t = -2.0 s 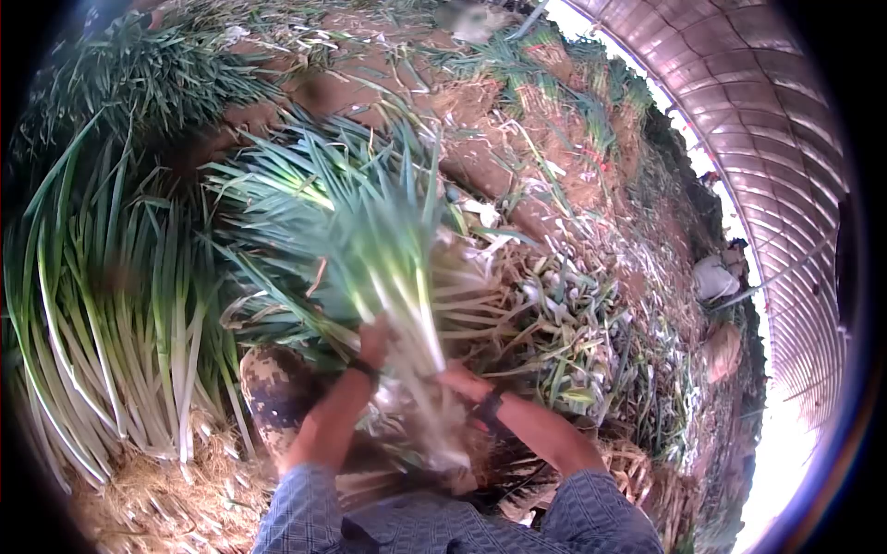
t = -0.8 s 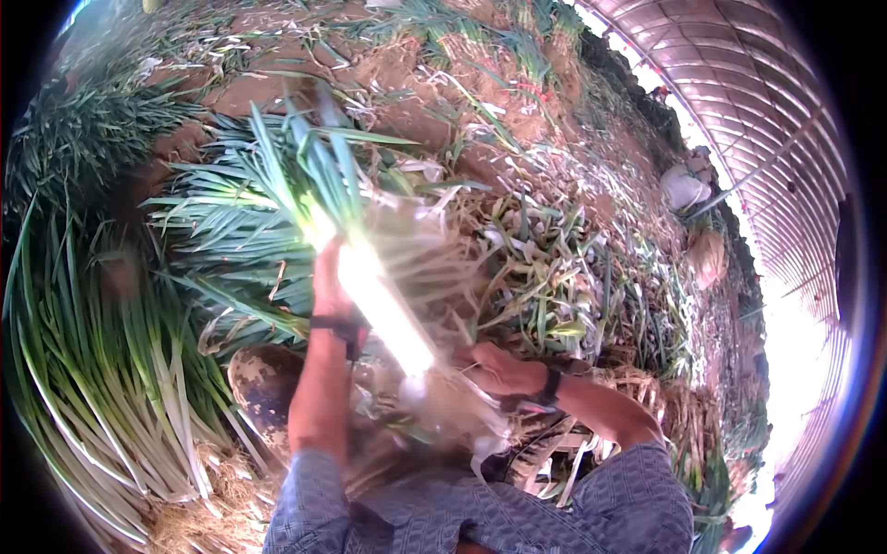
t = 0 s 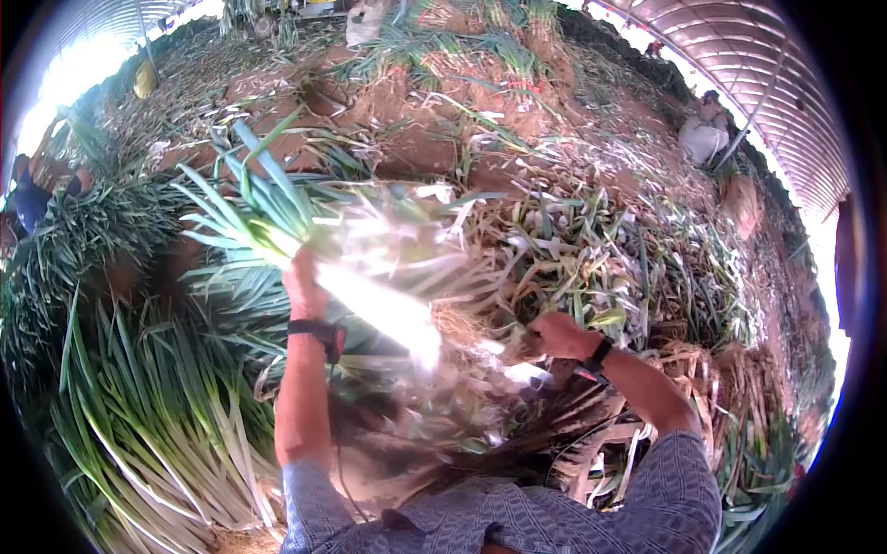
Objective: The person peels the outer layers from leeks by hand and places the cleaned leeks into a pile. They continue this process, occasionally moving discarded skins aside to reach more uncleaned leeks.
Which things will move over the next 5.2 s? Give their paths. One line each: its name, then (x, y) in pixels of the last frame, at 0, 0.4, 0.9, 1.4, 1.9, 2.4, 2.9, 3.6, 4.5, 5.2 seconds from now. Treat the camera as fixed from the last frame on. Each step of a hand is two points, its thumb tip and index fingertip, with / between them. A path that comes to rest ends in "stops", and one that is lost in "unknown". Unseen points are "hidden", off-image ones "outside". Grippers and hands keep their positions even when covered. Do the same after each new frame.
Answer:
bunch of leeks: (312, 266) (293, 273) (302, 264) (299, 267) (287, 278) (291, 282) (301, 269) (352, 297) (357, 309) (356, 330)
left hand: (304, 246)/(304, 240) (298, 261)/(295, 255) (307, 248)/(305, 249) (303, 255)/(302, 255) (276, 258)/(283, 255) (283, 265)/(287, 264) (294, 253)/(303, 249) (355, 290)/(360, 287) (367, 300)/(364, 299) (365, 333)/(366, 327)
right hand: (529, 340)/(532, 340) (512, 312)/(509, 298) (452, 409)/(443, 406) (504, 375)/(494, 360) (449, 406)/(449, 407) (504, 408)/(499, 412) (430, 374)/(430, 371) (433, 388)/(414, 361) (495, 433)/(483, 425) (473, 346)/(472, 336)

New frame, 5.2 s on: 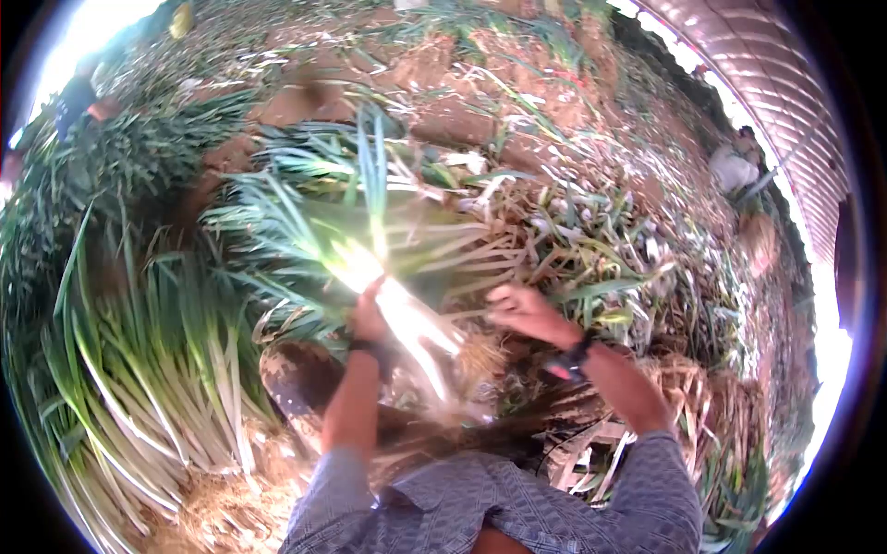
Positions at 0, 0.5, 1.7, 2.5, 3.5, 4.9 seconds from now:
bunch of leeks: (371, 280) (374, 305) (365, 291) stops
left hand: (381, 284)/(382, 278) (385, 303)/(393, 298) (378, 311)/(386, 310) (351, 298)/(362, 292) (353, 295)/(366, 286) (378, 300)/(377, 285)
right hand: (492, 311)/(491, 302) (425, 362)/(423, 319) (422, 324)/(421, 296) (424, 362)/(418, 343) (479, 324)/(465, 306) (443, 348)/(428, 334)

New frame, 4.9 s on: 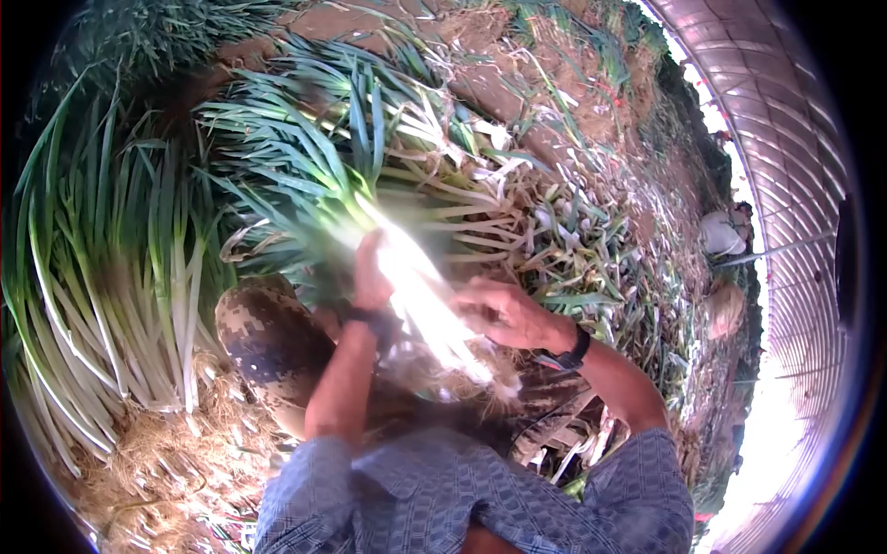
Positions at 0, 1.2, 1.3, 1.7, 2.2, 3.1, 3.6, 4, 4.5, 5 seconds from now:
bunch of leeks: (377, 242) (353, 229) (357, 230) (360, 251) (371, 257) (369, 240) (378, 241) (442, 176) (446, 243) (484, 229)
left hand: (384, 247)/(383, 230) (344, 225)/(360, 219) (347, 229)/(357, 221) (367, 243)/(366, 230) (376, 238)/(379, 236) (366, 246)/(376, 239) (394, 273)/(391, 247) (463, 216)/(457, 211) (448, 300)/(434, 300) (478, 328)/(467, 303)
right hand: (463, 322)/(450, 303) (570, 345)/(563, 337) (588, 315)/(586, 297) (479, 382)/(473, 341) (478, 383)/(473, 368) (431, 324)/(414, 307) (459, 340)/(437, 310) (467, 368)/(455, 317) (446, 333)/(419, 314) (473, 292)/(451, 275)

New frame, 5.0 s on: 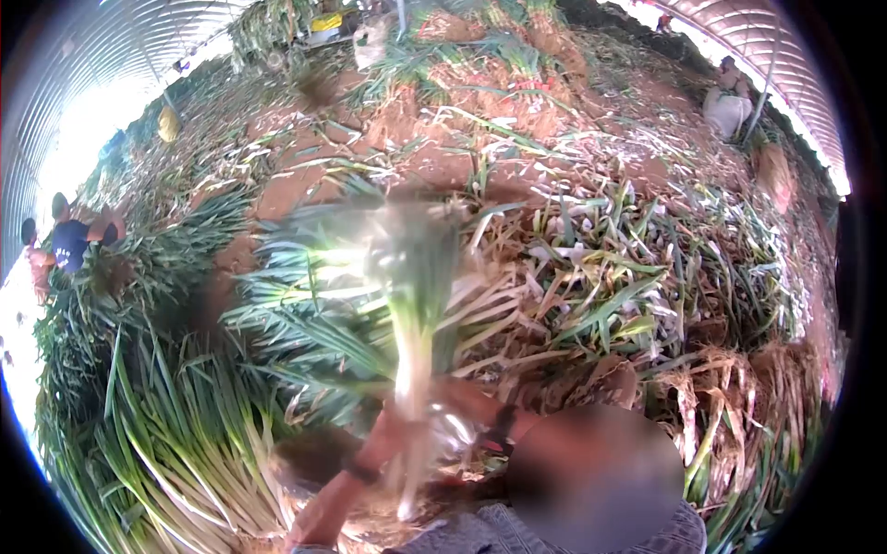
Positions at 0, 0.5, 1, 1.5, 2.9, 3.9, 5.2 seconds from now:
bunch of leeks: (413, 339) (420, 397) (108, 419) (143, 513) hidden hidden hidden
leek: hidden hidden hidden (351, 384) (380, 368) (300, 359) (307, 352)
left hand: (430, 423)/(422, 404) (419, 490)/(400, 459) (156, 486)/(138, 462) (182, 541)/(164, 542) (296, 327)/(307, 329) (315, 336)/(327, 347) (322, 334)/(330, 347)
right hand: (430, 392)/(418, 382) (416, 410)/(411, 406) (210, 499)/(179, 429) (393, 400)/(392, 377) (386, 380)/(390, 374) (508, 312)/(506, 301) (465, 304)/(459, 295)

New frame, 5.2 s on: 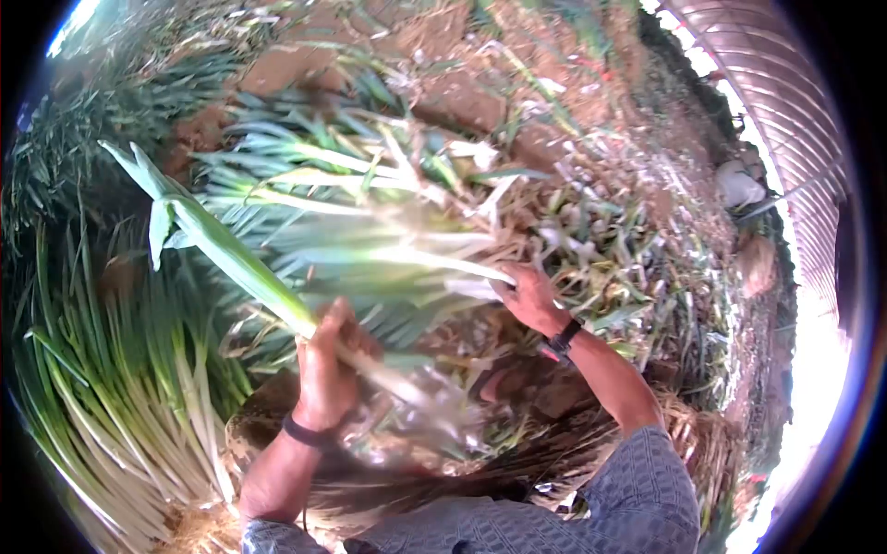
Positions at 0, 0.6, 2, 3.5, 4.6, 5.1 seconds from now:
leek: (298, 316) (300, 327) (294, 317) (359, 354) (369, 343) (341, 328)
leek: (388, 255) (314, 307) (305, 280) (456, 278) (355, 349) (339, 327)
leek: hidden hidden (385, 343) (445, 269) (367, 353) (351, 330)
left hand: (337, 303)/(344, 325) (289, 302)/(322, 310) (340, 303)/(336, 306) (370, 358)/(378, 355) (358, 327)/(362, 321) (339, 316)/(341, 314)
right hand: (499, 283)/(494, 270) (519, 355)/(510, 342) (475, 357)/(467, 351) (459, 335)/(452, 333) (499, 430)/(493, 403) (629, 377)/(626, 357)

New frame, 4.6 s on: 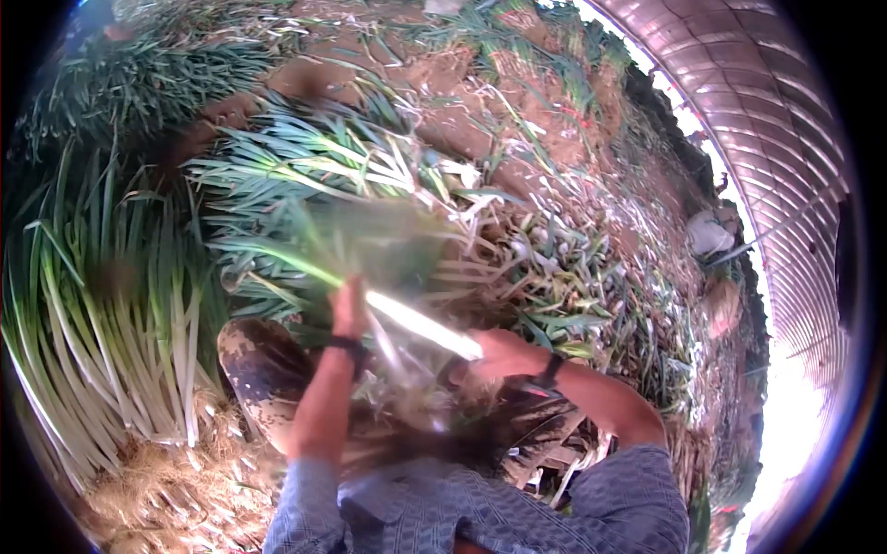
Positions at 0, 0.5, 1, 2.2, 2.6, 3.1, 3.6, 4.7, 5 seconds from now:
leek: (360, 298) (339, 280) (348, 291) (415, 322) (407, 312) (395, 312) (405, 310) (384, 290) (350, 251)
leek: (353, 288) (340, 275) (342, 279) (408, 312) (418, 304) (404, 307) (413, 307) (401, 290) (405, 281)
leek: (363, 294) (349, 280) (350, 289) (413, 328) (427, 314) (411, 327) (420, 327) (509, 282) (548, 288)
left hand: (356, 277)/(358, 276) (342, 264)/(343, 265) (349, 267)/(355, 267) (419, 320)/(429, 325) (406, 320)/(416, 322) (399, 294)/(406, 299) (409, 294)/(422, 300) (396, 295)/(393, 298) (363, 281)/(360, 278)
right hand: (473, 365)/(467, 344) (585, 339)/(581, 323) (458, 357)/(457, 358) (410, 266)/(419, 262) (439, 289)/(437, 296) (435, 387)/(433, 385) (531, 336)/(519, 345) (523, 275)/(525, 279) (562, 275)/(564, 275)

